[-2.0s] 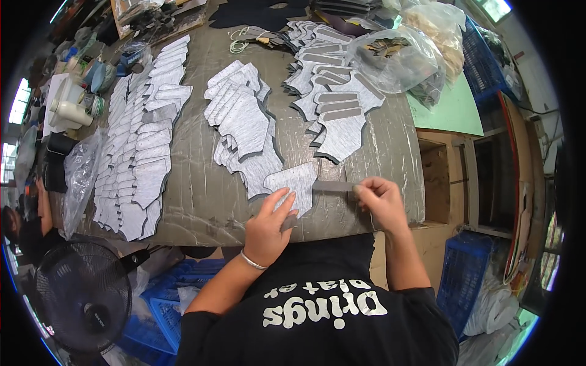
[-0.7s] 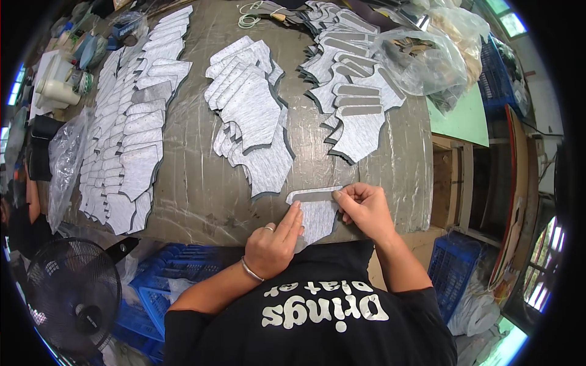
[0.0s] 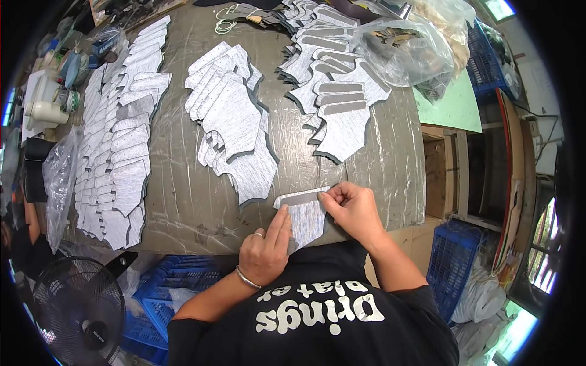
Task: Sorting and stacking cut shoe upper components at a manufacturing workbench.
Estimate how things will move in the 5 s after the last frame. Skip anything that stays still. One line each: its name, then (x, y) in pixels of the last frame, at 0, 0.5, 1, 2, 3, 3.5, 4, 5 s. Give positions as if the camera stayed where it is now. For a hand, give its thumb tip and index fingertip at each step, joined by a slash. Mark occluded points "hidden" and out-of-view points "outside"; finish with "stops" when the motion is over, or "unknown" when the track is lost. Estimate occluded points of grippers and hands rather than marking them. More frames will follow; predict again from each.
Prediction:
light grey fabric shoe panel: (305, 218) (304, 216) (355, 137) stops
dark grey adhesive strip: (299, 199) (304, 195) (355, 114) stops
bundle of grey adhesive strips: (290, 246) (290, 243) (256, 236) (265, 206) (229, 218) (211, 224) (253, 231) (276, 247)
light grey fabric shoe panel: hidden hidden hidden hidden hidden (276, 199) (298, 212) (304, 208)
stack of light grey fabric panels: (226, 108) (226, 108) (226, 108) (226, 100) (250, 138) (243, 146) stops
left hand: (279, 237)/(284, 218) (280, 234)/(285, 217) (276, 234)/(272, 219) (262, 214)/(257, 185) (249, 186)/(248, 171) (219, 220)/(226, 204) (271, 228)/(279, 218) (286, 233)/(289, 223)
right hand: (323, 197)/(331, 201) (325, 200)/(333, 186) (349, 143)/(354, 118) (222, 150)/(221, 113) (306, 191)/(295, 167) (278, 225)/(279, 196) (311, 235)/(311, 218) (302, 226)/(296, 225)

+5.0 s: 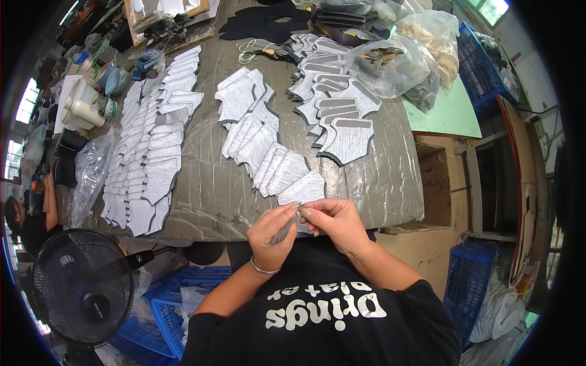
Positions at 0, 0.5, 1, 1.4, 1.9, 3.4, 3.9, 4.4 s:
bundle of grey adhesive strips: (282, 231) (281, 227) (278, 222) (274, 225) (301, 238) (301, 235) (295, 237) (264, 224)
light grey fabric shoe panel: (303, 190) (303, 190) (303, 190) (304, 194) (305, 204) (308, 205) (308, 204) (362, 145)
dark grey adhesive strip: (300, 216) (311, 238) (326, 207) (318, 201) (300, 193) (300, 191) (303, 187) (355, 126)
left hand: (292, 219)/(294, 207) (302, 221)/(307, 214) (299, 218)/(301, 215) (288, 215)/(287, 205) (296, 228)/(296, 212) (290, 238)/(294, 205) (292, 231)/(294, 211) (274, 223)/(275, 211)
right hand: (305, 211)/(300, 212) (315, 217)/(313, 220) (419, 187)/(425, 176) (337, 200)/(340, 204) (319, 182)/(322, 189) (317, 181)/(329, 184) (325, 183)/(330, 180) (304, 213)/(297, 179)

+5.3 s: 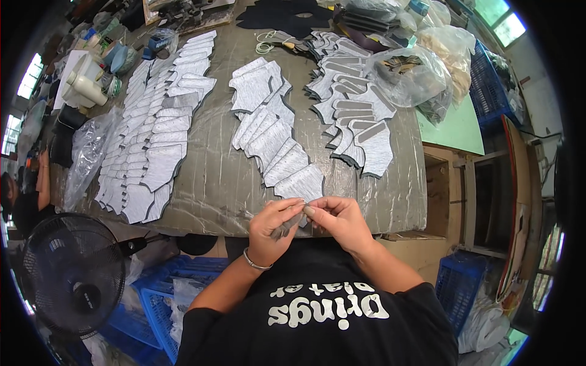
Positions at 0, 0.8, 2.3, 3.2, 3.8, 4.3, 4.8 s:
bundle of grey adhesive strips: (285, 227) (281, 221) (272, 216) (302, 241) stops
light grey fabric shoe panel: (301, 185) (301, 185) (301, 185) (313, 203) (313, 205) stops
dark grey adhesive strip: (303, 217) (306, 214) (313, 207) (316, 197) (310, 195) stops
left hand: (297, 216)/(301, 204) (300, 215)/(305, 205) (295, 214)/(294, 212) (307, 234)/(306, 219) (305, 228)/(300, 211) (303, 229)/(300, 213) (300, 231)/(299, 214)
right hand: (309, 211)/(304, 211) (310, 206)/(306, 209) (333, 206)/(334, 198) (337, 191)/(337, 197) (330, 188)/(331, 195) stops

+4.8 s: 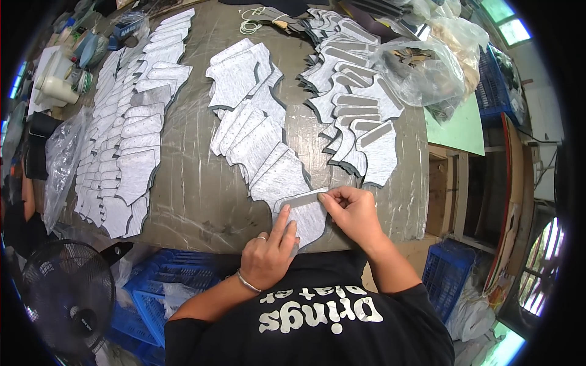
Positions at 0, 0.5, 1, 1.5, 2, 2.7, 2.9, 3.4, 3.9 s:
bundle of grey adhesive strips: (294, 249) (294, 249) (274, 250) (247, 234) (272, 251) (272, 238) (274, 242) (268, 230) (251, 225)
light grey fabric shoe panel: (307, 220) (308, 218) (366, 167) (375, 157) stops
dark grey adhesive strip: (300, 200) (303, 199) (370, 140) (372, 133) stops
light grey fabric shoe panel: (280, 180) (280, 180) (280, 180) (290, 200) (292, 193) (292, 193) (292, 193) (292, 193) (290, 199)
dark grey adhesive strip: hidden hidden hidden hidden (296, 240) (302, 255) (307, 241) (325, 220) (307, 202)
yellow backing paper: hidden hidden hidden hidden hidden hidden (309, 223) (434, 193) hidden
left hand: (292, 243)/(290, 225) (291, 242)/(291, 224) (286, 241)/(282, 232) (266, 226)/(273, 212) (293, 238)/(298, 223) (290, 230)/(296, 215) (298, 233)/(304, 225) (292, 226)/(294, 223) (268, 217)/(270, 207)
right hand: (323, 198)/(327, 201) (328, 196)/(341, 195) (386, 158)/(397, 136) (303, 237)/(308, 218) (301, 230)/(294, 227) (307, 221)/(302, 225) (314, 226)/(310, 228) (432, 198)/(439, 190) (333, 204)/(334, 205)

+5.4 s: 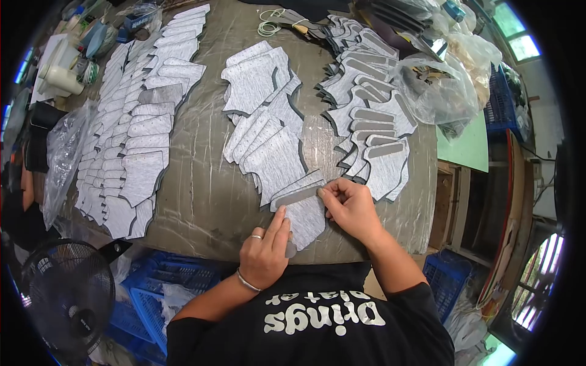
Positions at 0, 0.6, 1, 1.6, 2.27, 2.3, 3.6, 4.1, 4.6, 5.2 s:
bundle of grey adhesive strips: (290, 249) (290, 247) (291, 243) (287, 242) (269, 247) (271, 249) (280, 240) (273, 232) (282, 233) (280, 267)
light grey fabric shoe panel: (305, 217) (305, 214) (305, 215) (321, 231) (374, 198) stops
dark grey adhesive strip: (298, 196) (299, 194) (299, 195) (323, 206) (379, 171) stops
light grey fabric shoe panel: (298, 183) (298, 183) (298, 183) (298, 183) (298, 183) (298, 183) (298, 183) (298, 183) (298, 183) (309, 237)
dark grey adhesive strip: hidden hidden hidden hidden hidden hidden (312, 261) (327, 224) (334, 228) (322, 231)
yellow backing paper: hidden hidden hidden hidden hidden hidden (310, 236) (440, 206) hidden hidden
left hand: (281, 238)/(284, 223) (280, 239)/(284, 223) (282, 238)/(287, 219) (284, 234)/(288, 220) (290, 236)/(298, 220) (290, 238)/(298, 223) (304, 236)/(312, 227) (297, 227)/(298, 226) (302, 232)/(303, 217) (291, 261)/(291, 244)
right hand: (321, 193)/(325, 198) (322, 191)/(331, 189) (317, 200)/(325, 188) (340, 214)/(334, 198) (310, 240)/(306, 235) (307, 241)/(303, 237) (315, 234)/(312, 236) (451, 209)/(449, 206) (354, 227)/(356, 225) (347, 225)/(345, 229)

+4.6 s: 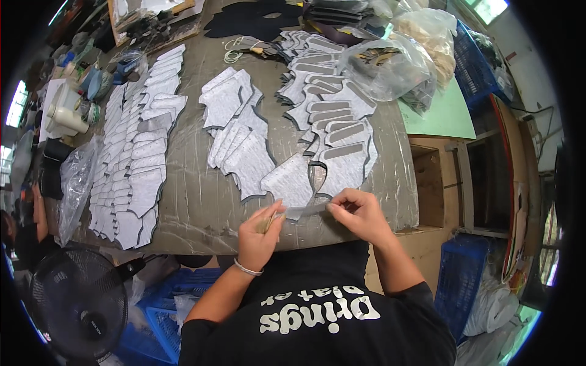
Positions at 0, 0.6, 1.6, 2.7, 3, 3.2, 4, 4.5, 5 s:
bundle of grey adhesive strips: (265, 224) (268, 256) (278, 250) (277, 250) (262, 252) (247, 245) (262, 252) (257, 245) (269, 246)
light grey fabric shoe panel: (290, 183) (288, 219) (290, 224) (287, 223) (291, 219) (347, 169) (354, 166) stops
dark grey adhesive strip: (307, 210) (296, 213) (280, 204) (281, 203) (287, 199) (348, 148) (358, 147) stops
left hand: (283, 221)/(281, 208) (278, 250)/(273, 232) (276, 245)/(272, 228) (274, 247)/(269, 228) (270, 243)/(264, 232) (266, 240)/(265, 232) (271, 241)/(271, 226) (277, 234)/(280, 224) (278, 231)/(278, 216)
right hand: (331, 209)/(333, 207) (322, 206)/(322, 212) (303, 201)/(306, 208) (303, 204)/(314, 200) (314, 199)/(318, 192) (355, 162)/(361, 142) (279, 238)/(280, 231) (286, 230)/(280, 229) (286, 222)/(284, 222)

